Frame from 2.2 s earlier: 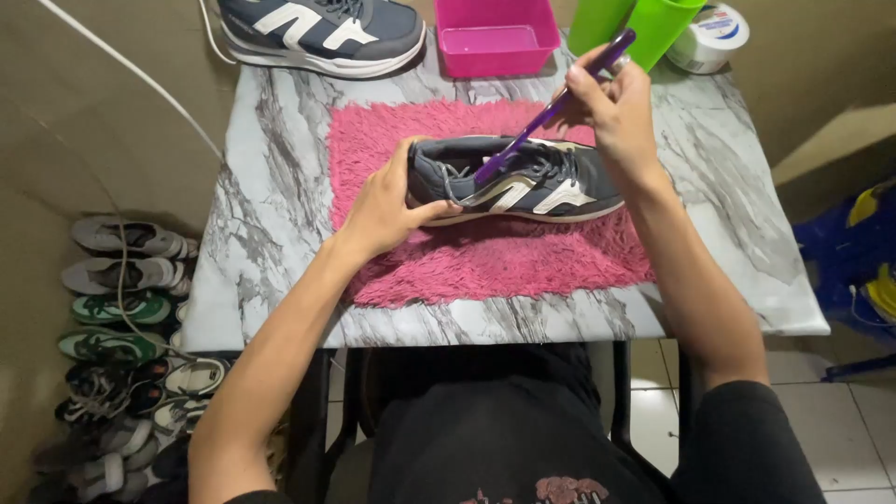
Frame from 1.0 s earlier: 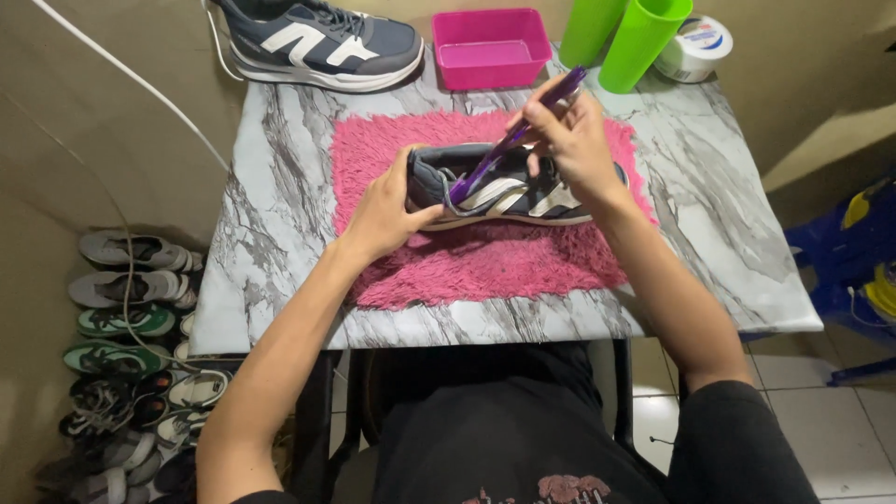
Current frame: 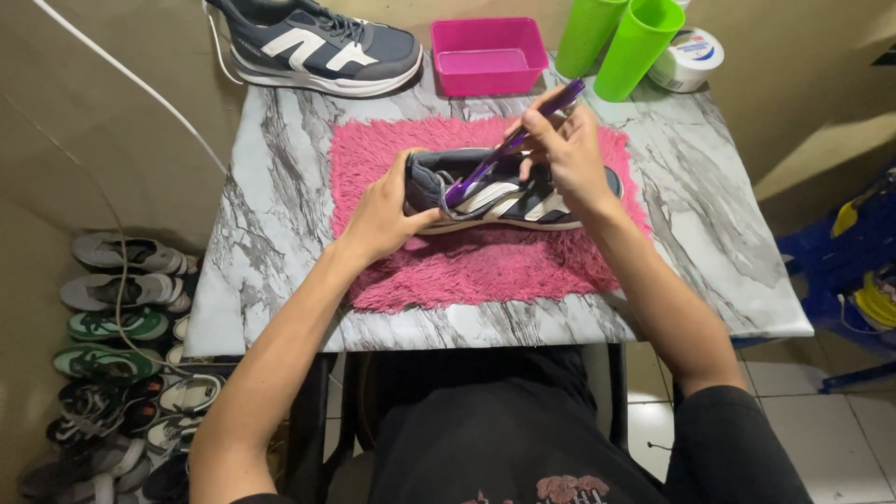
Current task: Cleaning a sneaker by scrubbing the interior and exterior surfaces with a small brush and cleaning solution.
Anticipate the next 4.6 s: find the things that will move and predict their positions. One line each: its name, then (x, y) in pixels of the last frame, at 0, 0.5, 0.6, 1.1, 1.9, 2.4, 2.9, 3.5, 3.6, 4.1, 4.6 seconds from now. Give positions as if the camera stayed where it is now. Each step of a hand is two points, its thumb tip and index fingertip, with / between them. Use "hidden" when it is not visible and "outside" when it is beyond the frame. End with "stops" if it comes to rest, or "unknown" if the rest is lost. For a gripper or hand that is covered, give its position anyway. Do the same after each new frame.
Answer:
purple toothbrush: (515, 140) (521, 138) (538, 129) (544, 127) (509, 133) (520, 136) (522, 130) (528, 135) (548, 124) (563, 117) (560, 120)
right hand: (526, 111)/(530, 116) (533, 108)/(536, 113) (553, 97)/(556, 103) (556, 97)/(561, 98) (517, 105)/(517, 107) (527, 102)/(530, 106) (529, 99)/(533, 105) (537, 106)/(537, 107) (562, 95)/(567, 95) (584, 84)/(588, 86) (580, 90)/(582, 92)

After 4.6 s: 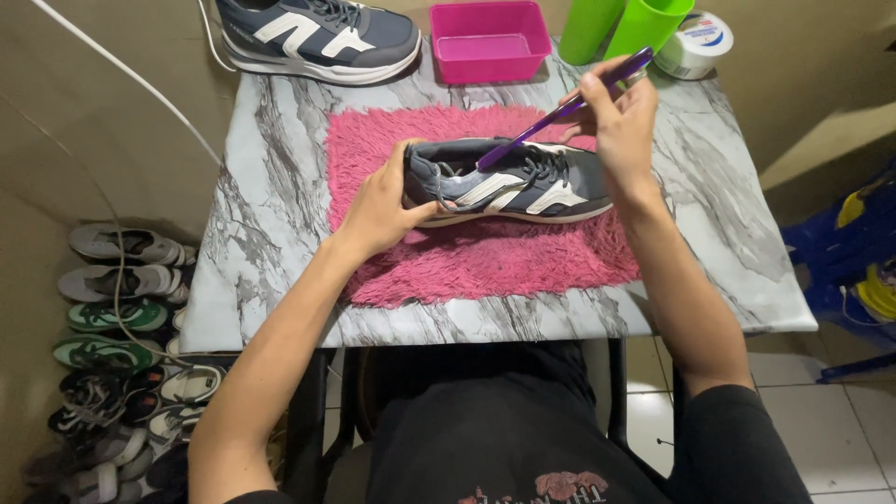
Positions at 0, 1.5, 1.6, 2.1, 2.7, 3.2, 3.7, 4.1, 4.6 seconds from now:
purple toothbrush: (564, 109) (540, 123) (530, 130) (533, 126) (553, 112) (560, 109) stops
right hand: (585, 78)/(587, 79) (550, 91)/(555, 95) (543, 97)/(545, 102) (546, 91)/(551, 96) (569, 81)/(574, 86) (575, 79)/(584, 82) (577, 77)/(584, 81) (581, 76)/(587, 80) (584, 79)/(590, 84)

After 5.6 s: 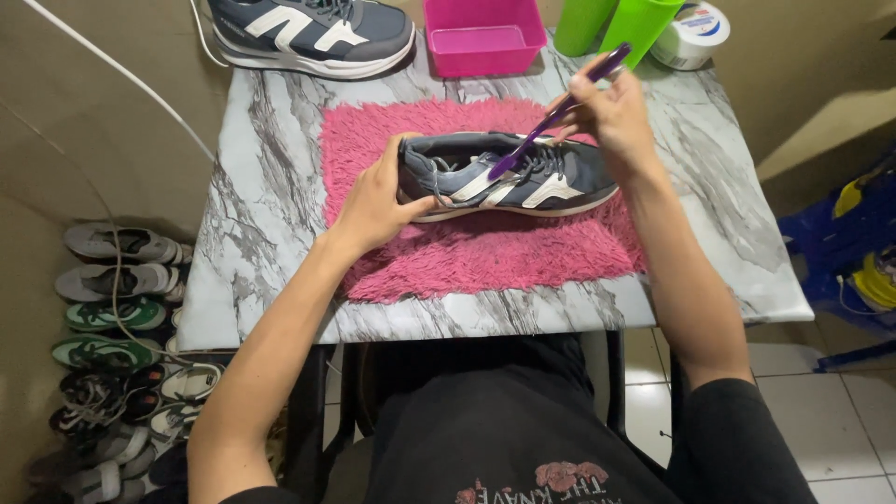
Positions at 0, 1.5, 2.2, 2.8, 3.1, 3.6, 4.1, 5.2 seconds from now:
purple toothbrush: (557, 111) (535, 128) (560, 109) (541, 124) (569, 103) (574, 101) (573, 106) (543, 134)
right hand: (568, 82)/(580, 80) (542, 96)/(548, 96) (571, 76)/(579, 75) (549, 92)/(556, 94) (580, 71)/(590, 74) (583, 71)/(594, 74) (581, 74)/(591, 75) (545, 103)/(548, 108)

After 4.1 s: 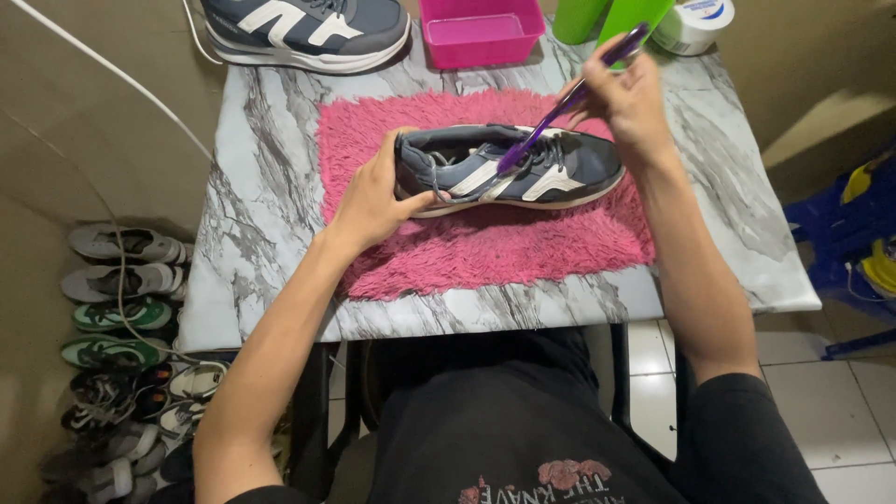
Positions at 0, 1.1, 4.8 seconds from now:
purple toothbrush: (573, 97) (542, 126) (477, 19)
right hand: (581, 63)/(591, 64) (544, 94)/(547, 99) (554, 23)/(544, 3)

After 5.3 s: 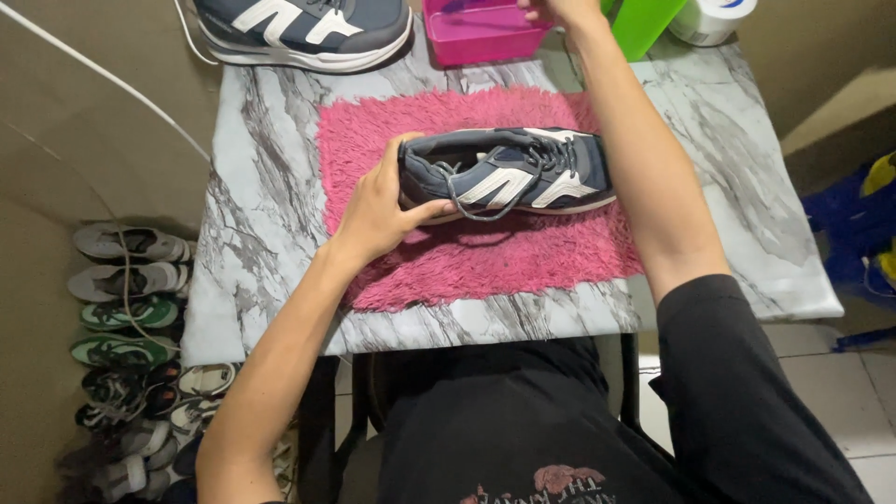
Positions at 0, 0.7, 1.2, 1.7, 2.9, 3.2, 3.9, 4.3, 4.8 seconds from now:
purple toothbrush: (549, 19) (647, 31) (619, 103) (616, 101) (605, 106) (638, 84) (603, 115) (606, 109) (597, 115)

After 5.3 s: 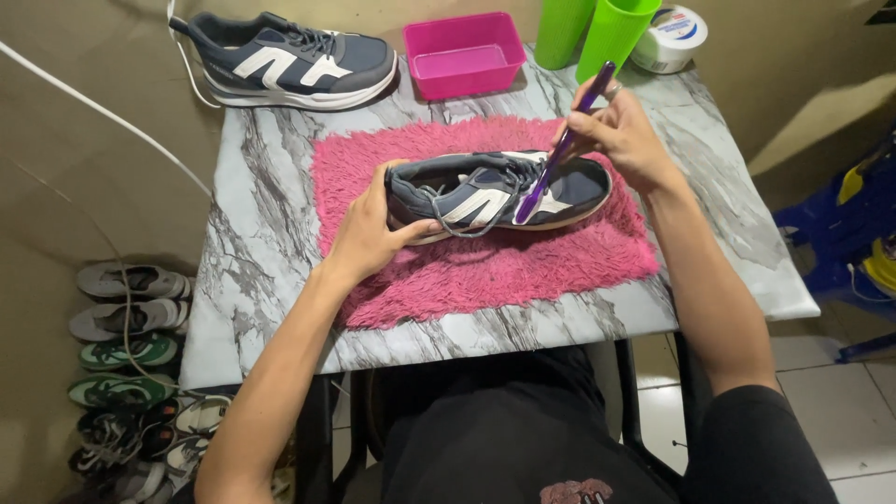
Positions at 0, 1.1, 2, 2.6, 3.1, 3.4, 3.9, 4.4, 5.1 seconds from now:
purple toothbrush: (566, 141) (584, 133) (598, 122) (569, 146) (576, 141) (597, 121) (592, 124) (582, 127) (591, 123)
right hand: (569, 114)/(578, 103) (582, 111)/(595, 98) (599, 95)/(609, 87) (570, 121)/(579, 108) (577, 118)/(585, 105) (598, 98)/(612, 84) (593, 98)/(608, 89) (584, 103)/(595, 95) (592, 98)/(606, 89)

